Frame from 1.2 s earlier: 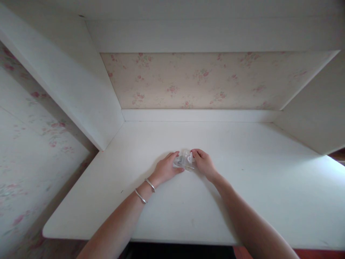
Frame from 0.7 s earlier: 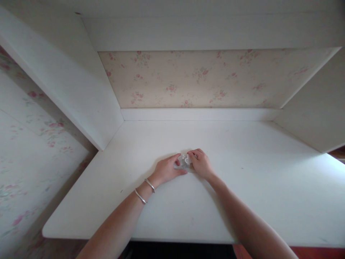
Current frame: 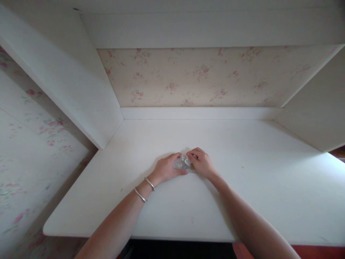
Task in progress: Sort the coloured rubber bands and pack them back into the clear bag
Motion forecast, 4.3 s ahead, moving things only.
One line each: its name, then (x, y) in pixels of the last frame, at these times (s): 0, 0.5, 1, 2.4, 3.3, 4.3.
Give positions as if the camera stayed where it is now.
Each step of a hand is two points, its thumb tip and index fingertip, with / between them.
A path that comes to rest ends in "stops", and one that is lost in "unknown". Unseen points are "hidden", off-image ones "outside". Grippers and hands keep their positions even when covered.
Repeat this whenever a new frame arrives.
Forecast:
small clear plastic bag: (184, 163) (184, 164) (185, 165) (185, 165) (191, 166) hidden
left hand: (187, 174)/(183, 155) (187, 177)/(182, 157) (187, 177)/(182, 158) (188, 176)/(183, 160) (181, 166)/(183, 166) (179, 165)/(182, 166)
right hand: (189, 154)/(186, 157) (189, 155)/(186, 158) (189, 155)/(186, 157) (189, 155)/(186, 156) (193, 175)/(190, 161) unknown

